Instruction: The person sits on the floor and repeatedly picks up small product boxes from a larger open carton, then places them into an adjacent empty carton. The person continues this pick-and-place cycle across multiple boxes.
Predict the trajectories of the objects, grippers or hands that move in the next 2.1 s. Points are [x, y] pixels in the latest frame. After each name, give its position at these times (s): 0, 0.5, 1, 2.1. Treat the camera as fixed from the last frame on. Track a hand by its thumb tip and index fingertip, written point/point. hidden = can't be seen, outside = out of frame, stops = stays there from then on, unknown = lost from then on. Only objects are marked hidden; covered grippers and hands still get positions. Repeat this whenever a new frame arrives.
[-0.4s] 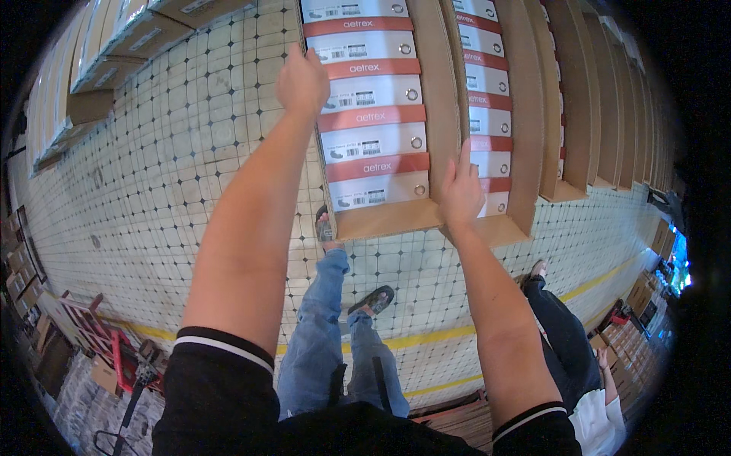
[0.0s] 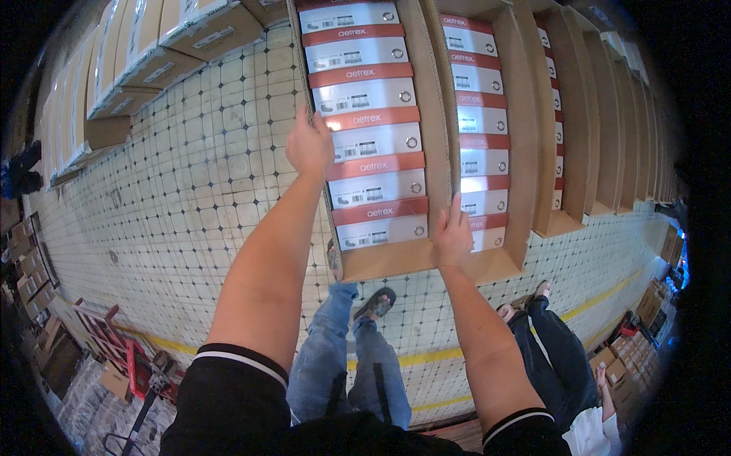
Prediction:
open cardboard carton of Aetrex shoe boxes: [368, 128] [367, 121] [366, 107] [364, 107]
left hand: [318, 114]/[303, 106] [314, 122]/[300, 115] [314, 128]/[301, 120] [312, 126]/[299, 122]
right hand: [441, 212]/[457, 192] [441, 220]/[456, 201] [439, 226]/[456, 208] [434, 226]/[450, 206]

